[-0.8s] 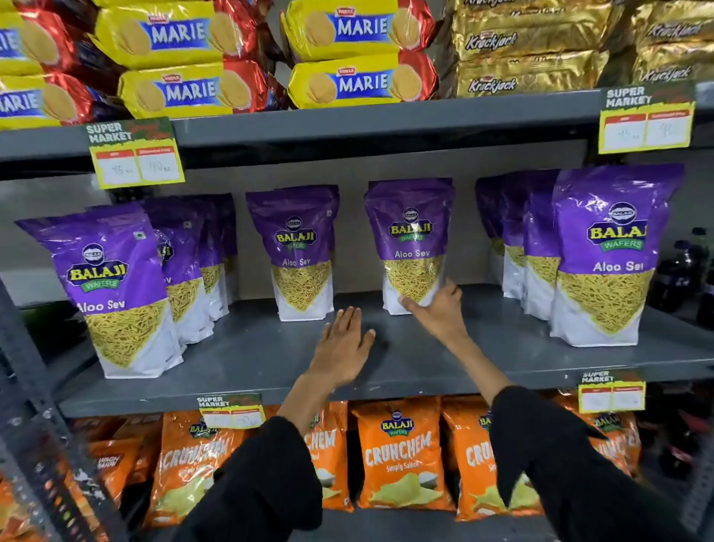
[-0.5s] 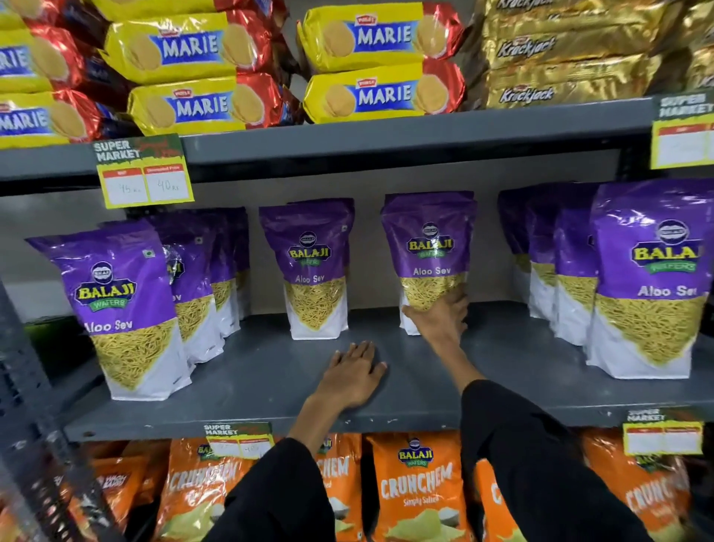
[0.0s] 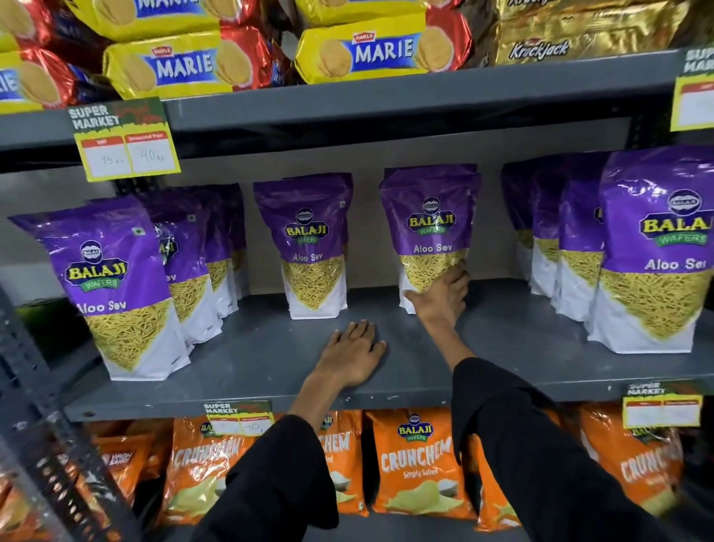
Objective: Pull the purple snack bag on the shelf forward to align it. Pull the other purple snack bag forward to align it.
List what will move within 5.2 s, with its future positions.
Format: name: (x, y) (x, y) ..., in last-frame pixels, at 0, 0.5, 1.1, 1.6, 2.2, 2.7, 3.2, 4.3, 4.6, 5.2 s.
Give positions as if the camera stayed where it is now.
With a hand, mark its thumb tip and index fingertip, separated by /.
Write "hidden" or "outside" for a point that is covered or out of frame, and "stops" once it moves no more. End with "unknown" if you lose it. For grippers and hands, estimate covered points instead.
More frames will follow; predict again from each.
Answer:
purple Aloo Sev snack bag: (431, 240) (438, 249) (461, 263) (471, 271) (458, 262) (449, 259) stops
purple Aloo Sev snack bag: (308, 248) (308, 248) (308, 248) (308, 248) (308, 248) (308, 248) (308, 248) (304, 247) (302, 248) (288, 270)
left hand: (383, 341)/(371, 321) (382, 340)/(370, 320) (382, 341)/(370, 323) (384, 344)/(373, 326) (382, 347)/(372, 328) (381, 345)/(371, 328) (381, 346)/(373, 334) (256, 345)/(257, 328) stops
right hand: (402, 294)/(466, 267) (407, 310)/(475, 277) (424, 338)/(502, 300) (432, 348)/(519, 309) (425, 339)/(500, 306) (417, 335)/(492, 303) (425, 335)/(497, 307) (276, 298)/(345, 276) (276, 303)/(337, 281) (259, 336)/(330, 304)

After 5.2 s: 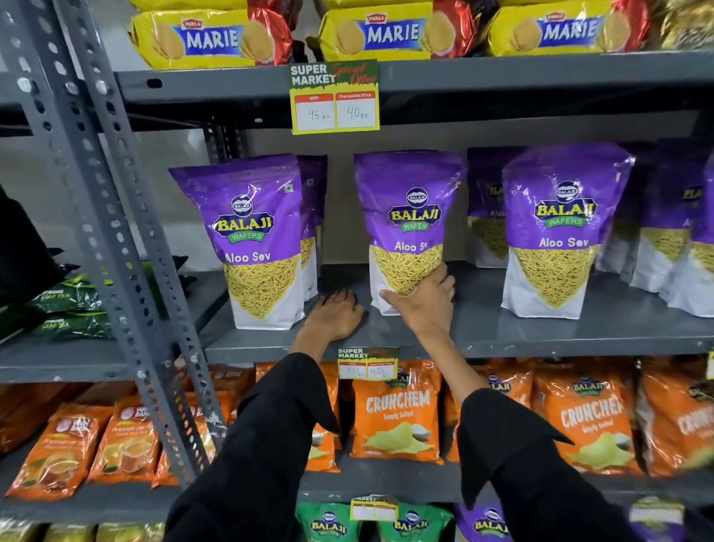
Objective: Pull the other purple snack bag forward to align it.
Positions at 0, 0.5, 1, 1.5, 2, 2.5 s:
right hand: (379, 293)/(440, 268) (383, 313)/(452, 281) (383, 310)/(459, 278) (379, 307)/(451, 274) (379, 304)/(446, 271) (379, 305)/(445, 271)

